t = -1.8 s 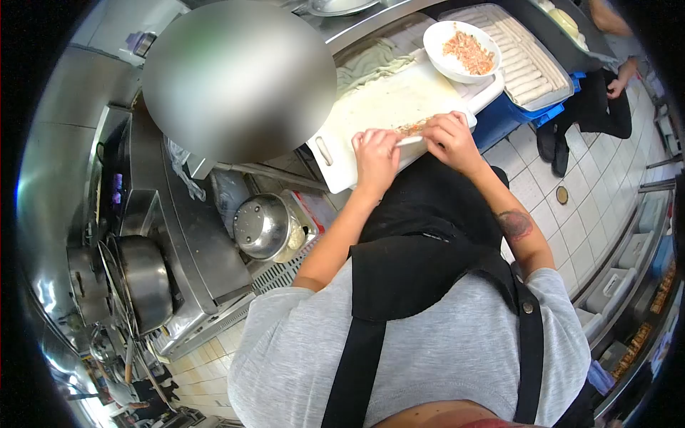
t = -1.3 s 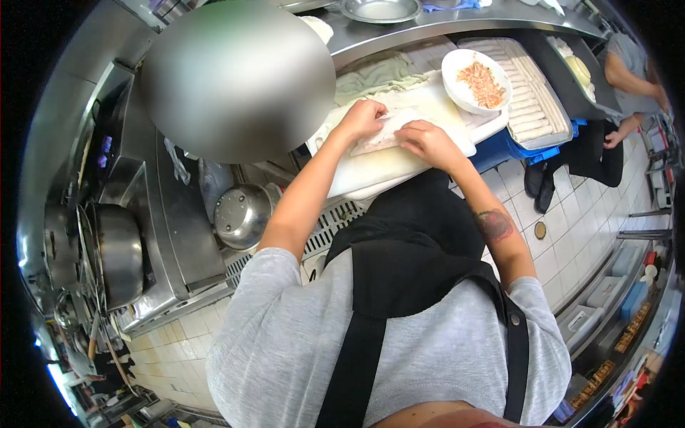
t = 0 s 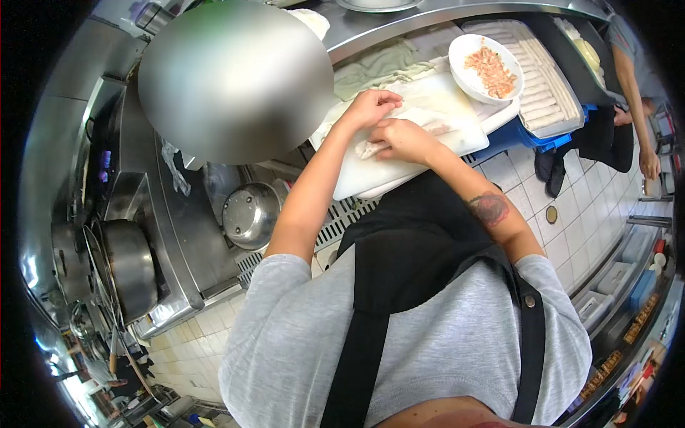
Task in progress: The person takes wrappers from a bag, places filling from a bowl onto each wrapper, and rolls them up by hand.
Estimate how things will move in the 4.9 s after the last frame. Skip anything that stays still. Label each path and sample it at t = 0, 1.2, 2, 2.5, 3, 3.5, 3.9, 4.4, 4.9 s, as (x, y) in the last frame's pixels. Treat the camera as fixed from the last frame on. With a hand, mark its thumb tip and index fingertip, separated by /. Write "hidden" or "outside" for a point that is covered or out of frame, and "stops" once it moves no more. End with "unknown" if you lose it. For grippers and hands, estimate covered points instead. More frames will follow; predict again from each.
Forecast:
spring roll wrapper with filling: (405, 137) (407, 139) (411, 139) (409, 138) (408, 138) (413, 140) (420, 138) (414, 138) (407, 135)
left hand: (393, 105)/(400, 100) (416, 102)/(423, 98) (417, 103)/(424, 99) (415, 105)/(423, 100) (407, 108)/(417, 101) (395, 155)/(394, 141) (420, 149)/(415, 134) (392, 155)/(389, 144) (386, 146)/(378, 141)
right hand: (381, 156)/(377, 144) (410, 151)/(407, 138) (384, 159)/(381, 147) (377, 162)/(378, 151) (409, 153)/(404, 137) (438, 142)/(434, 130) (431, 143)/(428, 132) (447, 137)/(445, 126) (441, 128)/(445, 123)

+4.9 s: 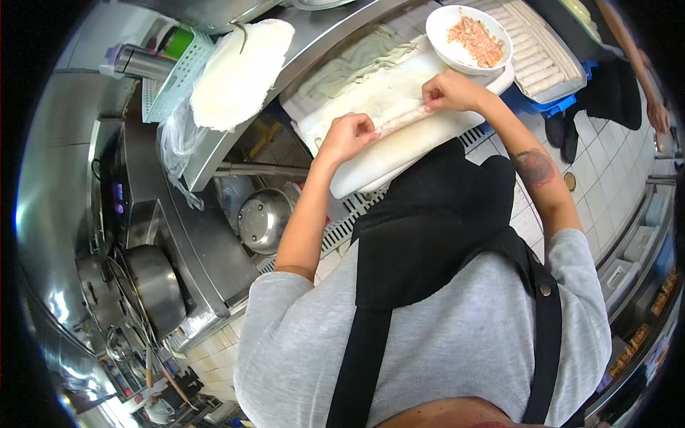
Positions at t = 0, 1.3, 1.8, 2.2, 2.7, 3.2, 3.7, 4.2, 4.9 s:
left hand: (377, 137)/(369, 133) (431, 119)/(429, 99) (435, 114)/(437, 99) (434, 108)/(435, 98) (424, 99)/(431, 99) (420, 103)/(428, 96) (425, 105)/(429, 97) (376, 137)/(375, 122) (363, 123)/(363, 121)
right hand: (430, 110)/(434, 104) (456, 102)/(454, 88) (447, 100)/(453, 100) (442, 94)/(444, 95) (431, 106)/(433, 102) (429, 108)/(429, 103) (438, 113)/(433, 101) (435, 107)/(428, 98) (426, 96)/(417, 89)

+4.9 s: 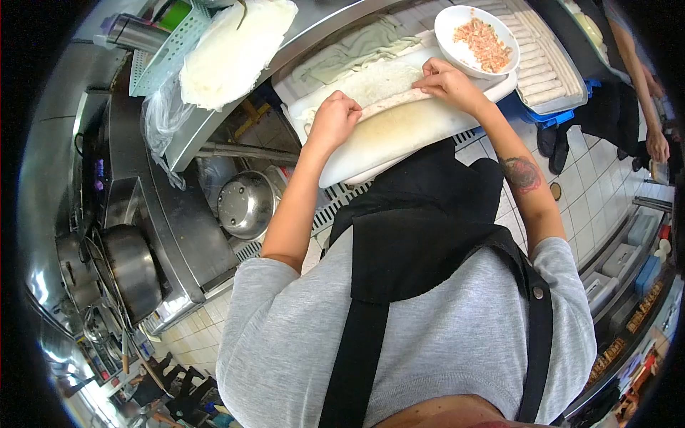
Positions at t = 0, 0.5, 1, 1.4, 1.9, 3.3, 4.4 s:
left hand: (357, 113)/(357, 110) (395, 112)/(399, 94) (381, 112)/(382, 96) (403, 112)/(404, 90) (410, 108)/(411, 90) (406, 106)/(411, 91) (353, 123)/(349, 110)
right hand: (425, 92)/(417, 85) (426, 98)/(421, 88) (415, 100)/(405, 89) (439, 81)/(442, 77) (425, 82)/(427, 82) (424, 97)/(420, 85) (430, 98)/(423, 86)

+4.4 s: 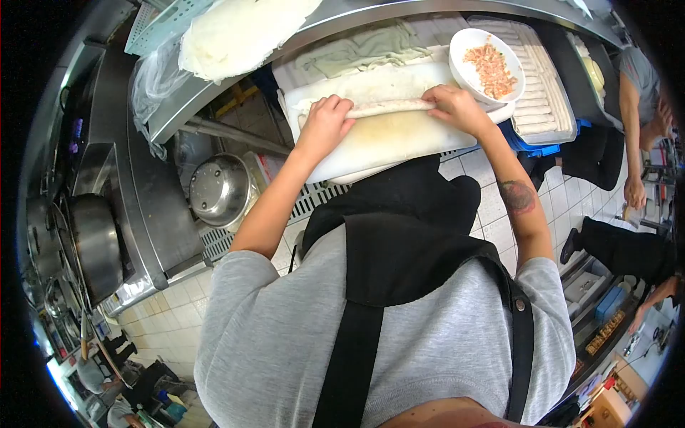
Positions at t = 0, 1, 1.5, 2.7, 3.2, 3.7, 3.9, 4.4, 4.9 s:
spring roll wrapper with filling: (383, 106) (379, 96) (382, 97) (377, 88) (376, 94) (377, 89) (375, 87) (372, 86) (375, 80)
left hand: (351, 122)/(351, 108) (347, 95)/(355, 89) (372, 109)/(375, 92) (352, 94)/(348, 87) (347, 104)/(346, 92) (345, 92)/(344, 85) (342, 88)/(341, 84) (349, 93)/(346, 81) (341, 78)/(343, 80)
right hand: (432, 112)/(428, 99) (427, 95)/(408, 84) (405, 103)/(396, 88) (420, 91)/(410, 79) (421, 96)/(411, 86) (420, 89)/(410, 83) (420, 86)/(409, 80) (420, 92)/(408, 83) (418, 82)/(408, 73)

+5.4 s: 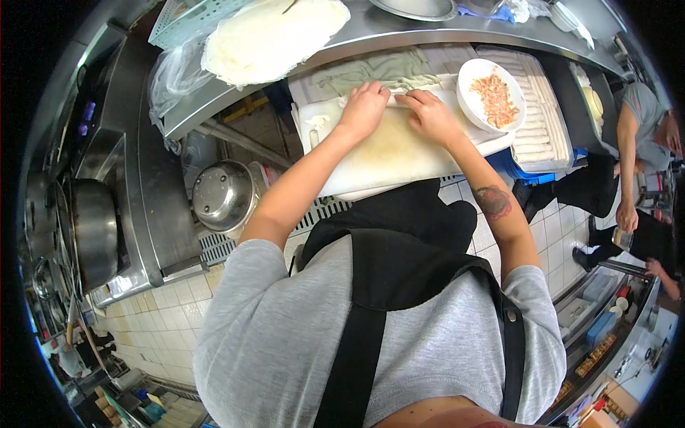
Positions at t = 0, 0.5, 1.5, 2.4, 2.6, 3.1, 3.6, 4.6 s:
spring roll wrapper with filling: (392, 101) (390, 129) (410, 124) (390, 149) (409, 159) (450, 138) (443, 145) (452, 150)
left hand: (377, 104)/(383, 97) (381, 135)/(388, 120) (402, 154)/(396, 110) (408, 167)/(412, 167) (408, 139)/(412, 146) (470, 152)/(454, 158) (449, 153)/(457, 149) (475, 160)/(463, 164)
right hand: (412, 116)/(400, 98) (412, 135)/(403, 120) (388, 143)/(402, 107) (415, 162)/(414, 151) (428, 178)/(431, 167) (464, 165)/(481, 131) (456, 145)/(453, 136) (459, 140)/(458, 118)

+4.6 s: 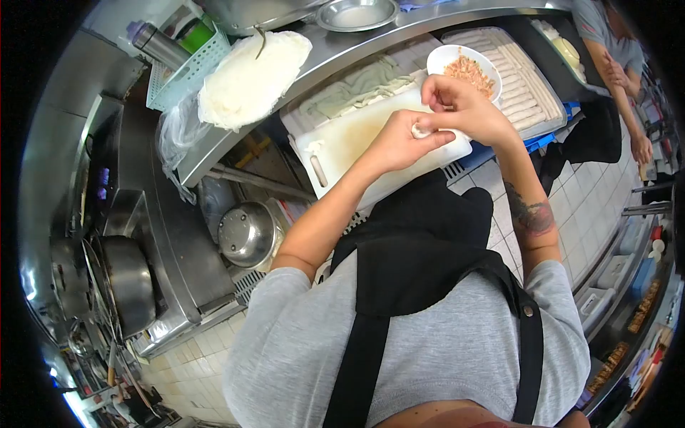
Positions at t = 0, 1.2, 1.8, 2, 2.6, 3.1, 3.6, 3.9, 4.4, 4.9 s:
spring roll wrapper with filling: (422, 131) (547, 83) (540, 75) (541, 76) (541, 70) hidden hidden hidden hidden hidden
thin round white wrapper: (254, 80) (254, 80) (254, 80) (254, 80) (254, 80) (254, 80) (254, 80) (251, 74) (251, 73) (241, 69)
left hand: (450, 135)/(441, 142) (432, 139)/(430, 129) (427, 151)/(427, 140) (427, 151)/(427, 140) (428, 150)/(427, 139) (353, 126)/(345, 114) (272, 104)/(263, 93) (269, 105)/(263, 96) (269, 102)/(259, 83) (194, 68)/(196, 66)
right hand: (427, 121)/(421, 102) (548, 100)/(553, 96) (551, 88)/(550, 88) (544, 85)/(546, 84) (542, 90)/(550, 81) (542, 164)/(551, 158) (537, 165)/(544, 158) (535, 168)/(541, 159) (526, 166)/(532, 157) (524, 172)/(531, 165)

